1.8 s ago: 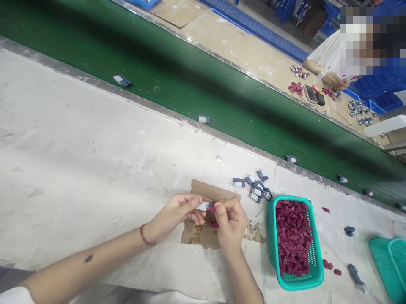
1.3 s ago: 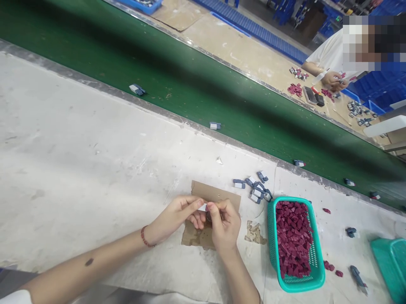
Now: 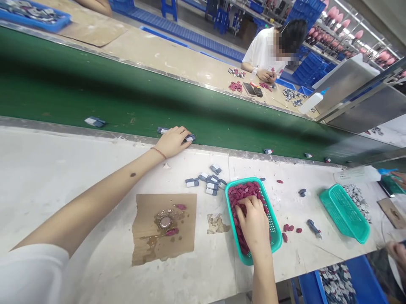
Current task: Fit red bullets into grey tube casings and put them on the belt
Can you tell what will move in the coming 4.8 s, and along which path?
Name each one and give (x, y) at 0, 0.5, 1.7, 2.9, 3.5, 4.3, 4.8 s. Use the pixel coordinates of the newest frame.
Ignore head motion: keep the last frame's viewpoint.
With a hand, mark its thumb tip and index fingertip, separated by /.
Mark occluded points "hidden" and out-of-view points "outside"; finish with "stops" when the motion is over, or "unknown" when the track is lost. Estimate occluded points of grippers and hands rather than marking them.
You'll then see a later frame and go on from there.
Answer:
grey tube casing: (190, 138) (177, 166) (156, 203) (143, 211) (140, 213) (147, 158) (152, 119)
grey tube casing: (95, 122) (95, 122) (95, 122) (95, 122) (95, 122) (95, 122) (200, 137)
red lipstick bullet: (213, 141) (249, 143) stops
red lipstick bullet: hidden (196, 202) (102, 205) (64, 190) (130, 206) (145, 150) (153, 121)
left hand: (193, 142)/(194, 139) (171, 162)/(172, 165) (131, 200)/(140, 191) (136, 213)/(143, 208) (148, 217)/(150, 211) (187, 132)/(186, 126) (220, 136)/(220, 132)
right hand: (240, 204)/(236, 206) (219, 199)/(212, 204) (162, 217)/(153, 221) (153, 206)/(154, 209) (159, 215)/(153, 218) (240, 201)/(236, 202) unknown

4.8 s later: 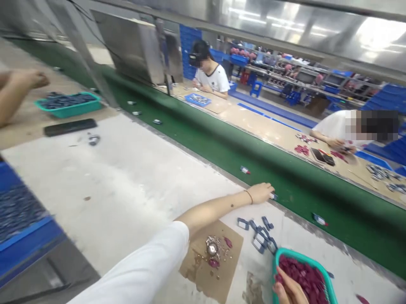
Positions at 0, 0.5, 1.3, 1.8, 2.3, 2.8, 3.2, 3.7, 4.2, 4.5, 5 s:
grey tube casing: (273, 196) (219, 204) (206, 236) (209, 251) (205, 253) (203, 249) (207, 249) (237, 176) (252, 182) stops
grey tube casing: (157, 122) (157, 122) (157, 122) (157, 122) (157, 122) (157, 122) (157, 122) (157, 122) (157, 122) (157, 122) (213, 165)
red lipstick bullet: hidden (222, 241) (205, 218) (211, 213) (208, 202) (213, 215) (233, 232) (247, 179) (256, 182) stops
red lipstick bullet: hidden hidden hidden hidden hidden hidden hidden hidden (285, 276) (245, 256) (213, 233)
left hand: (278, 196)/(278, 191) (215, 201)/(216, 197) (206, 218)/(207, 218) (205, 232)/(211, 232) (205, 236)/(211, 238) (205, 240)/(207, 251) (209, 251)/(212, 254) (242, 178)/(240, 176) (240, 228)/(244, 224) (220, 170)/(223, 165) (215, 161)/(217, 166)

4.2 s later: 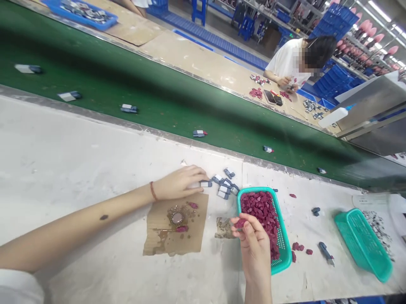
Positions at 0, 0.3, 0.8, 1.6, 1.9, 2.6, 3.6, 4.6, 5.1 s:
grey tube casing: (129, 108) (129, 108) (138, 121) (119, 190) (117, 189) (127, 191) (192, 127) stops
grey tube casing: (69, 96) (69, 96) (69, 96) (69, 96) (69, 96) (69, 96) (174, 126) (148, 215) (151, 204)
red lipstick bullet: (240, 223) (192, 221) (142, 211) (129, 192) (107, 179) (113, 179) (196, 128) stops
left hand: (203, 185)/(208, 179) (165, 129)/(168, 122) (150, 117)/(159, 125) (153, 196)/(160, 195) (152, 201)/(155, 197) (159, 208)/(157, 206) (182, 128)/(182, 124) (176, 218)/(177, 229) (164, 208)/(176, 206)
right hand: (245, 220)/(238, 217) (212, 213)/(211, 223) (176, 211)/(174, 226) (182, 200)/(182, 213) (177, 193)/(177, 209) (168, 191)/(170, 211) (250, 224)/(246, 217) (179, 223)/(175, 222) (182, 206)/(178, 226)

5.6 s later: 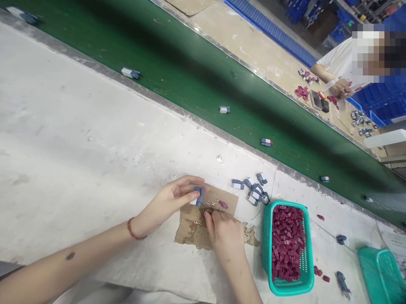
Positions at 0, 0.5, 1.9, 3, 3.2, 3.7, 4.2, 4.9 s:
grey tube casing: (197, 196) (205, 199) (224, 226) hidden hidden (327, 178) stops
grey tube casing: (225, 110) (225, 110) (225, 110) (282, 150) (290, 156) (210, 187) (202, 193) (206, 208)
red lipstick bullet: (217, 212) (216, 207) (225, 224) hidden hidden (332, 181) stops
red lipstick bullet: hidden hidden hidden (294, 244) (279, 244) (212, 218) (208, 214) (214, 210)
left hand: (204, 192)/(206, 185) (206, 203)/(211, 192) (219, 224)/(222, 227) (291, 154)/(290, 148) (282, 159)/(282, 153) (215, 187)/(210, 180) (205, 197)/(206, 186) (210, 215)/(202, 205)
right hand: (207, 209)/(208, 222) (218, 206)/(215, 224) (228, 217)/(214, 232) (301, 245)/(294, 245) (281, 240)/(272, 236) (217, 215)/(210, 225) (212, 214)/(207, 225) (221, 205)/(214, 211)

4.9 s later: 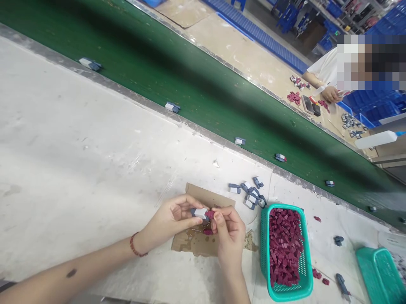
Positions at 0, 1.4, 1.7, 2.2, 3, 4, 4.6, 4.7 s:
grey tube casing: (200, 214) (335, 191) stops
grey tube casing: (240, 141) (278, 163) (272, 172) (202, 201) (198, 210) (207, 221) (281, 161) (281, 161)
grey tube casing: (90, 64) (90, 64) (90, 64) (90, 64) (90, 64) (90, 64) (211, 130) (216, 133)
red lipstick bullet: (210, 215) (271, 152) stops
red lipstick bullet: hidden hidden hidden (213, 228) (209, 221) (216, 224) (284, 158) (284, 158)
left hand: (206, 221)/(198, 211) (268, 161)/(270, 161) (260, 174)/(259, 167) (206, 200)/(200, 193) (202, 214)/(202, 204) (203, 218)/(207, 217) (231, 135)/(229, 131) (226, 136)/(224, 132)
right hand: (217, 210)/(210, 216) (291, 242)/(282, 237) (283, 250)/(272, 241) (214, 222)/(206, 224) (215, 216)/(209, 222) (213, 215)/(206, 217) (280, 268)/(269, 258) (290, 269)/(281, 258)

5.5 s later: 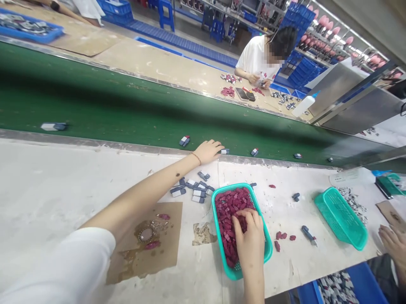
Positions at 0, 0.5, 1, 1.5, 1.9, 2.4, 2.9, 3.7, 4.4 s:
grey tube casing: (225, 151) (232, 151) (145, 183) (108, 212) (95, 214) (101, 226) (95, 233) (119, 246) hidden
red lipstick bullet: hidden (235, 229) (175, 221) (134, 228) (133, 227) (135, 229) (109, 231) (130, 246) hidden
left hand: (219, 153)/(223, 148) (238, 154)/(238, 149) (147, 183)/(152, 181) (109, 216)/(119, 209) (93, 215)/(113, 202) (103, 229)/(128, 217) (99, 235)/(122, 226) (123, 247)/(123, 258) (157, 135)/(161, 131)
right hand: (236, 215)/(235, 217) (238, 227)/(238, 224) (176, 221)/(181, 221) (138, 227)/(136, 240) (137, 225)/(135, 241) (138, 222)/(138, 233) (111, 225)/(119, 235) (130, 240)/(126, 250) (229, 197)/(224, 197)

